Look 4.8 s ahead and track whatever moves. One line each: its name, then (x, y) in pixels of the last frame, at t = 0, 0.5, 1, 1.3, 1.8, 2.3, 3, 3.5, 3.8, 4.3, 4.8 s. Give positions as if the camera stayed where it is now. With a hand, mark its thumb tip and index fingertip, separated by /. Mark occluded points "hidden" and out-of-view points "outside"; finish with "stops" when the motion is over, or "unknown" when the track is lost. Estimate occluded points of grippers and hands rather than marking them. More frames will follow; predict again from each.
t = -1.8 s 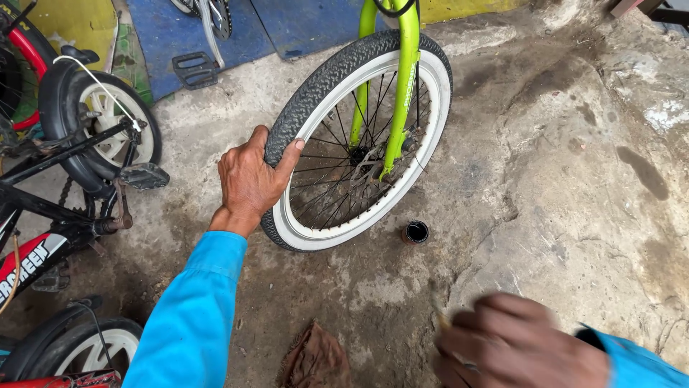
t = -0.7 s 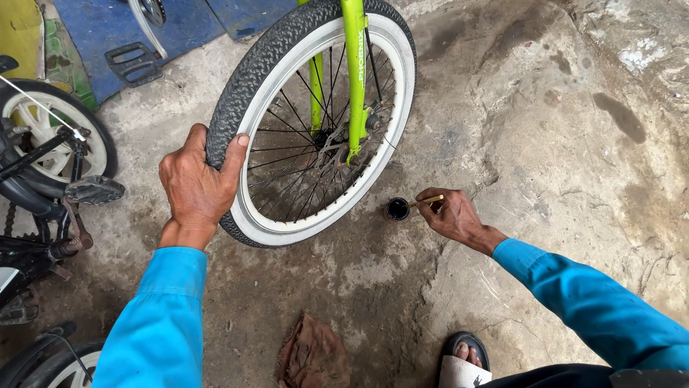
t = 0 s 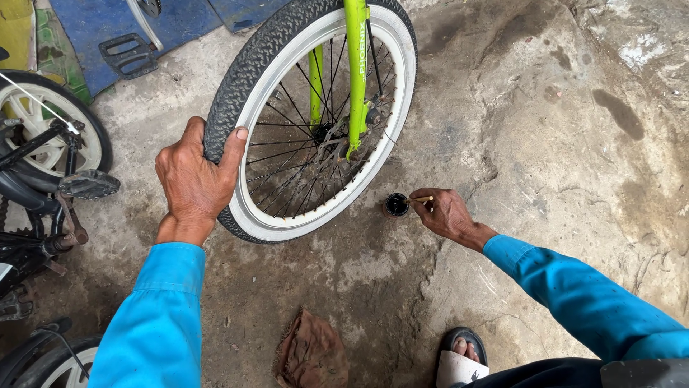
thin wooden-handled paintbrush: (418, 200) (423, 195) (410, 212) (387, 224) (378, 226) (380, 225) (323, 220) (315, 220) (316, 221) (312, 219) (310, 221)
left hand: (242, 133)/(214, 147) (242, 133)/(214, 146) (248, 132)/(217, 144) (250, 131)/(223, 142) (253, 131)/(224, 135) (254, 131)/(227, 135) (257, 128)/(229, 130) stops
right hand: (414, 204)/(412, 197) (419, 197)/(418, 195) (409, 213)/(403, 212) (384, 230)/(380, 222) (375, 232)/(370, 220) (376, 233)/(371, 221) (316, 229)/(309, 214) (309, 227)/(301, 215) stops

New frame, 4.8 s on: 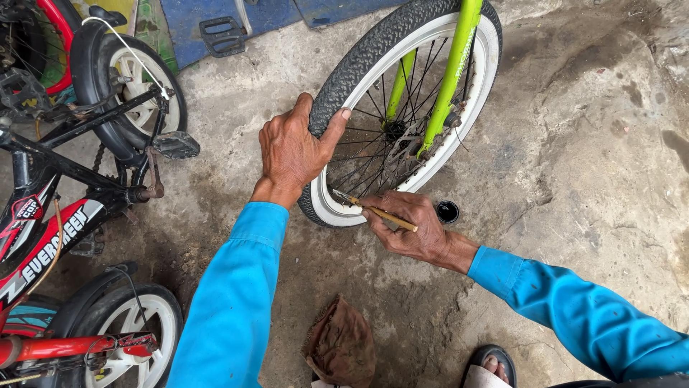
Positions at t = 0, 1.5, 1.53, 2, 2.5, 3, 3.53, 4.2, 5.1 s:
thin wooden-handled paintbrush: (374, 210) (477, 171) (488, 160) (522, 150) (490, 111) (451, 99) (447, 101) (448, 105) (483, 152)
left hand: (346, 115)/(316, 112) (346, 109)/(316, 98) (346, 109)/(316, 97) (345, 116)/(313, 108) (333, 215)/(320, 190) (334, 225)/(324, 191) (336, 226)/(325, 195) (344, 141)/(323, 142) (364, 109)/(333, 112)
right hand: (367, 216)/(362, 204) (463, 168)/(453, 155) (474, 158)/(466, 145) (522, 136)/(504, 143) (471, 102)/(467, 114) (424, 103)/(437, 101) (422, 101)/(434, 106) (428, 99)/(438, 109) (469, 148)/(465, 148)

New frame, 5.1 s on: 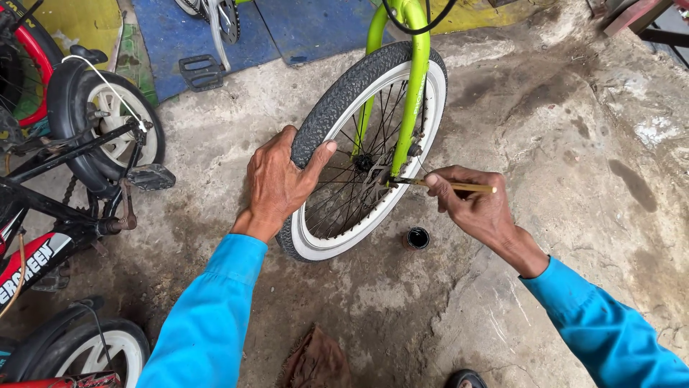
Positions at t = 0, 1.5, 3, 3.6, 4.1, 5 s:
thin wooden-handled paintbrush: (444, 184) (396, 171) (397, 174) (398, 172) (418, 170) (458, 95)
lime-green bicycle with white-rimmed front wheel: (368, 165) (357, 167) (357, 169) (356, 170) (357, 172) (360, 143)
left hand: (332, 147)/(304, 148) (341, 147)/(312, 140) (343, 146)/(315, 143) (344, 146)/(317, 143) (346, 146)/(319, 136) (353, 153)/(330, 147)
right hand: (430, 181)/(427, 180) (381, 170)/(386, 166) (381, 174)/(385, 171) (382, 172)/(386, 171) (403, 165)/(406, 167) (438, 107)/(444, 105)

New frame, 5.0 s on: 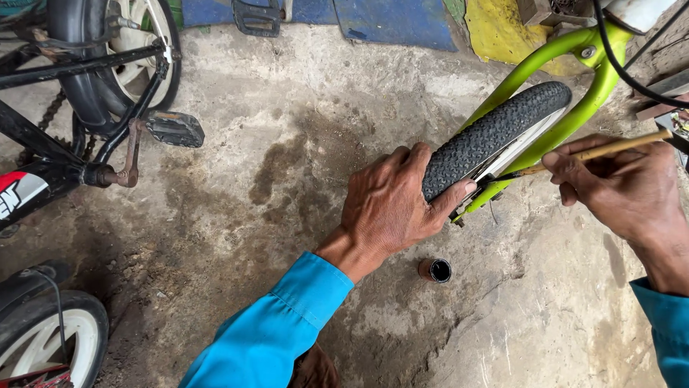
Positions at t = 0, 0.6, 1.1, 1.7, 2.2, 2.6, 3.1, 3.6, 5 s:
thin wooden-handled paintbrush: (581, 156) (531, 153) (494, 163) (493, 167) (502, 162) (494, 164) (570, 212) (538, 246) (478, 209)
lime-green bicycle with white-rimmed front wheel: (474, 178) (468, 178) (466, 177) (467, 179) (464, 181) (464, 181) (456, 204) (444, 198) (443, 198)
left hand: (467, 188)/(425, 167) (467, 187)/(426, 166) (467, 187)/(425, 166) (468, 187)/(426, 164) (468, 187)/(425, 163) (467, 187)/(424, 165) (451, 180)/(412, 163) (384, 175)/(359, 166) (472, 158)/(430, 138)
right hand: (553, 161)/(555, 159) (509, 163)/(514, 163) (479, 179)/(478, 173) (479, 174)/(485, 176) (482, 174)/(482, 170) (476, 174)/(481, 176) (555, 205)/(548, 206) (549, 239)/(538, 241) (456, 225)/(462, 216)

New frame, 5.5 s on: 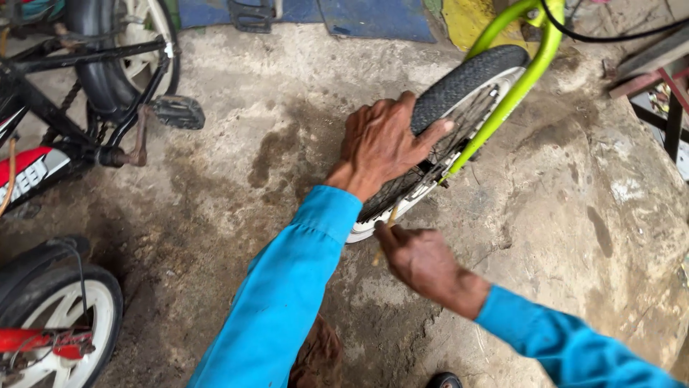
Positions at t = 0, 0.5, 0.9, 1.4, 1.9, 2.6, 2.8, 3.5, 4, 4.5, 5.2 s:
thin wooden-handled paintbrush: (390, 223) (384, 257) (378, 258) (389, 243) (379, 234) (379, 227) (380, 224) (386, 220) (391, 218) (384, 222) (411, 291)
left hand: (445, 125)/(409, 117) (437, 129)/(398, 126) (437, 129)/(397, 126) (437, 129)/(397, 127) (439, 132)/(401, 119) (443, 131)/(405, 123) (445, 132)/(407, 121) (443, 133)/(407, 123) (441, 131)/(405, 123) (428, 131)/(392, 129) (389, 138)/(356, 125)
right hand: (385, 241)/(379, 225) (372, 285)/(371, 260) (378, 288)/(375, 271) (397, 263)/(384, 255) (376, 246)/(369, 243) (383, 222)/(379, 219) (383, 221)/(379, 220) (386, 220)/(386, 218) (389, 219)/(388, 218) (380, 228)/(378, 228) (420, 292)/(401, 286)

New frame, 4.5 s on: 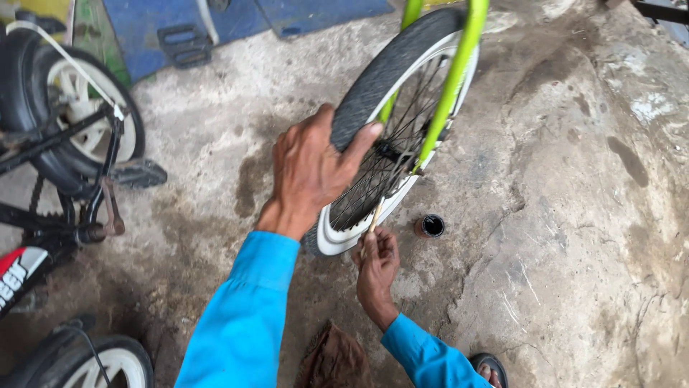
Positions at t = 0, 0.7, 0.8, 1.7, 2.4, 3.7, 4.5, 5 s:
thin wooden-handled paintbrush: (375, 220) (417, 285) (418, 266) (455, 218) (453, 218) (412, 218) (394, 191) (400, 186)
left hand: (374, 128)/(343, 133) (337, 145)/(304, 140) (327, 155)/(295, 151) (324, 162)/(297, 165) (327, 163)/(298, 165) (330, 160)/(298, 152) (334, 161)/(298, 150) (340, 160)/(308, 159)
right hand: (372, 228)/(370, 228) (427, 284)/(407, 282) (426, 278)/(410, 275) (445, 218)/(442, 215) (445, 219)/(442, 216) (417, 214)/(407, 210) (386, 187)/(390, 171) (391, 183)/(394, 170)

